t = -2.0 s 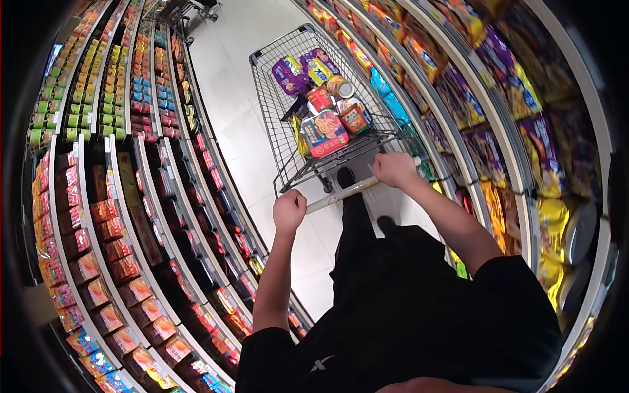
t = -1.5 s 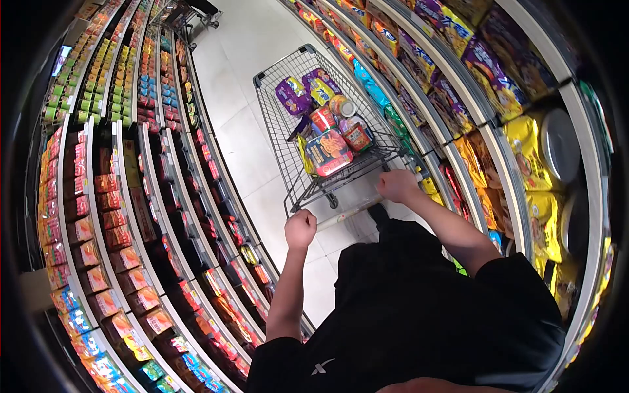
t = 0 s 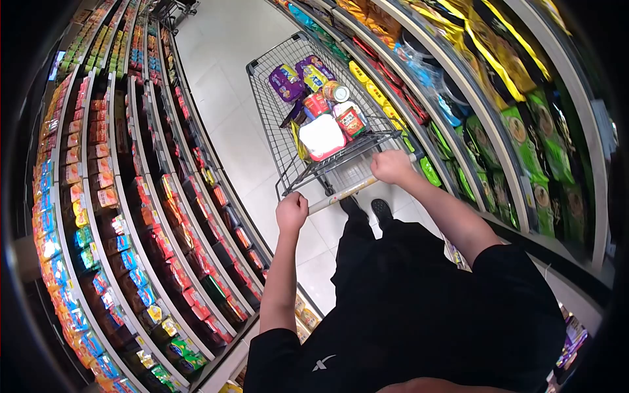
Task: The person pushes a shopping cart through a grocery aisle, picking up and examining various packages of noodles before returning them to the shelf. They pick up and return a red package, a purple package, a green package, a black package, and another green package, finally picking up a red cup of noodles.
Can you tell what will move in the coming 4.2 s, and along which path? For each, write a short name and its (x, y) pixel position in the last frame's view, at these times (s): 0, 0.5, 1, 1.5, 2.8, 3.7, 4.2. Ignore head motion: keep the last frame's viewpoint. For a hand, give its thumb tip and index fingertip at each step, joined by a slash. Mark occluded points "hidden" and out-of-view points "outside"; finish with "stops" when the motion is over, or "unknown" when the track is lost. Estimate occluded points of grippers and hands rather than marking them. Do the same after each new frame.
metal shopping cart: (320, 120) (361, 181) (391, 236) (411, 251) (412, 255) (415, 261) hidden
left hand: (302, 197)/(300, 202) (341, 251)/(338, 255) (363, 294)/(359, 296) (375, 311)/(372, 311) (371, 312)/(368, 312) (372, 306)/(365, 301) unknown
right hand: (375, 163)/(380, 164) (413, 223)/(415, 223) (429, 270)/(431, 268) (436, 291)/(438, 289) (436, 294)/(437, 291) (441, 303)/(440, 297) unknown

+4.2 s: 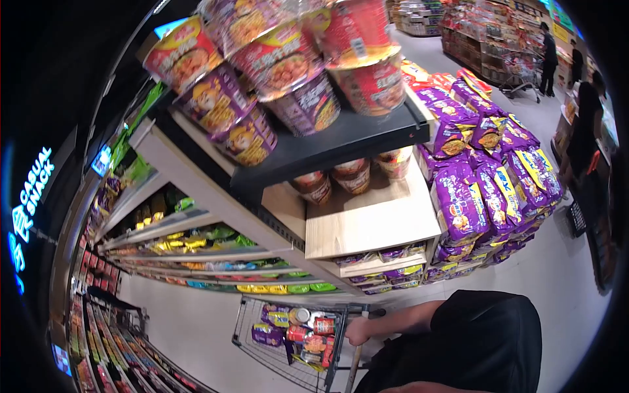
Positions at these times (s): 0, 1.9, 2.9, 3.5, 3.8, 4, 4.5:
metal shopping cart: hidden (298, 338) (289, 341) (277, 343) (272, 347) (267, 344) (258, 333)

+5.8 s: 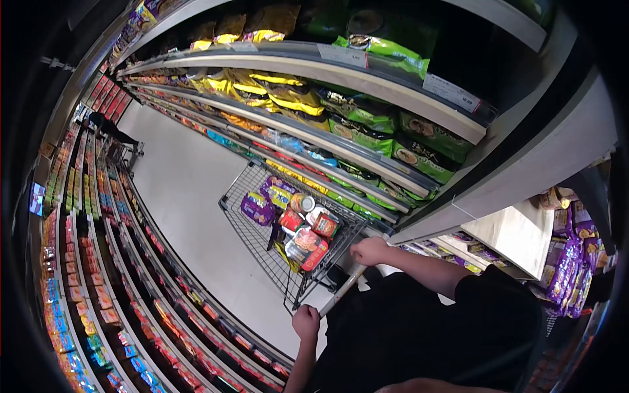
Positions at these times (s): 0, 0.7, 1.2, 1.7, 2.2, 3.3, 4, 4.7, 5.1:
metal shopping cart: (293, 231) (291, 230) (292, 228) (291, 227) (288, 227) (287, 226) (282, 226) (276, 218) (272, 210)
left hand: (311, 308)/(312, 312) (309, 305)/(309, 309) (309, 304)/(309, 309) (308, 302)/(308, 307) (304, 299)/(305, 303) (301, 298)/(301, 302) (296, 294)/(297, 295) (280, 247)/(283, 248) (272, 208)/(269, 212)
right hand: (359, 257)/(358, 255) (425, 103)/(425, 78) (468, 95)/(464, 86) (466, 88)/(459, 87) (376, 51)/(381, 55) (322, 205)/(321, 200) (343, 232)/(342, 231) (332, 226)/(331, 226) (327, 225)/(326, 224)

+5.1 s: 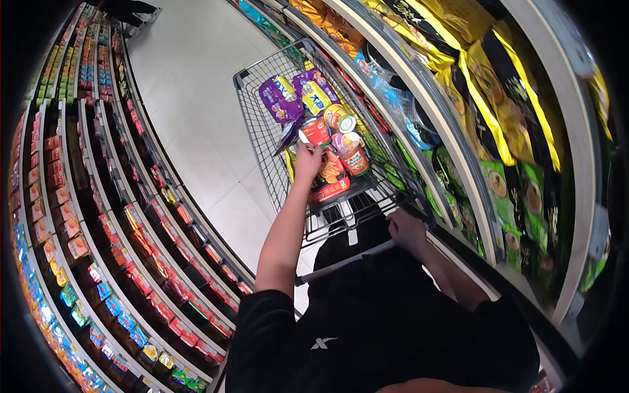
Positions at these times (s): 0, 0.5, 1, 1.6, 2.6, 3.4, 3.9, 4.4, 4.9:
metal shopping cart: (316, 147) (313, 131) (306, 127) (301, 137) (301, 137) (302, 140) (300, 128) stops
red noodle cup: (314, 133) (308, 130) (302, 121) (329, 169) (353, 199) (361, 160) (319, 115) (305, 113) (302, 118)
left hand: (318, 147)/(310, 148) (324, 120)/(296, 134) (304, 114)/(301, 112) (352, 222)/(315, 183) (364, 277)/(354, 245) (306, 241)/(299, 228) (300, 231)/(299, 227) (299, 232)/(300, 230) (298, 233)/(299, 232)
right hand: (393, 222)/(390, 218) (387, 214)/(386, 211) (384, 204)/(383, 202) (346, 236)/(366, 176) (353, 283)/(406, 248) (356, 200)/(386, 153) (315, 124)/(321, 98) (304, 114)/(309, 98) (312, 116)/(312, 104)

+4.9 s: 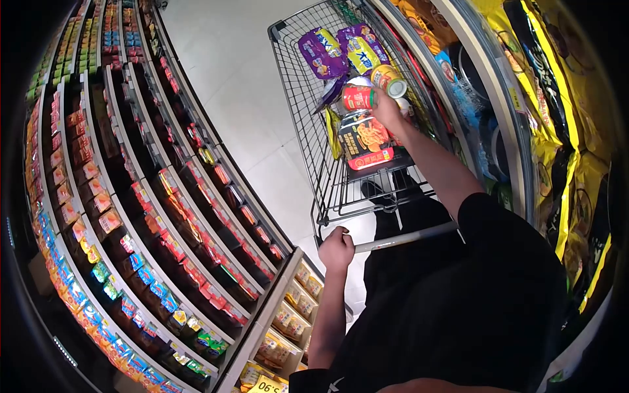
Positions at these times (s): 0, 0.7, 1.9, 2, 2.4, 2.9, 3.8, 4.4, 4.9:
metal shopping cart: (359, 118) (364, 119) (364, 149) (365, 152) (366, 170) (368, 201) (367, 212) (366, 202) (366, 180)
red noodle cup: (359, 97) (356, 127) stops
left hand: (345, 235)/(346, 233) (344, 233)/(345, 232) (356, 255)/(343, 246) (354, 259)/(341, 249) (353, 269)/(340, 259) (355, 287)/(342, 282) (355, 296)/(342, 291) (354, 289)/(342, 284) (343, 268)/(341, 262)
right hand: (373, 103)/(374, 90) (396, 156)/(402, 156) (408, 273)/(412, 263) (437, 285)/(442, 276) (520, 301)/(523, 298) (527, 295)/(529, 290) (523, 292)/(526, 285) (425, 310)/(427, 303) (445, 322)/(447, 317)

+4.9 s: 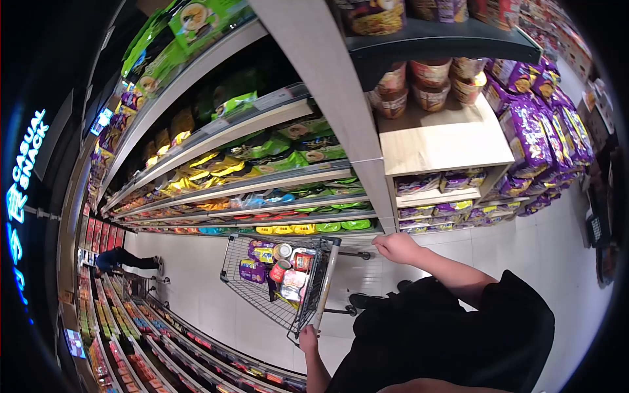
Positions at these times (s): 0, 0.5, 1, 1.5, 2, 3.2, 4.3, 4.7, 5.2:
metal shopping cart: (281, 277) (287, 277) (282, 280) (270, 279) (257, 282) (232, 277) (223, 257) (216, 257) (212, 262)
left hand: (309, 325)/(314, 327) (312, 325)/(317, 327) (310, 328)/(312, 329) (302, 327)/(305, 328) (295, 324)/(302, 327) (258, 310)/(263, 312) (240, 296)/(246, 300) (235, 294)/(241, 298) (234, 292)/(241, 296)
right hand: (379, 248)/(377, 246) (400, 274)/(396, 272) (378, 288)/(367, 279) (339, 269)/(320, 259) (324, 263)/(313, 257) (278, 255)/(271, 250) (259, 243)/(254, 239) (256, 244)/(250, 240) (251, 246)/(246, 240)

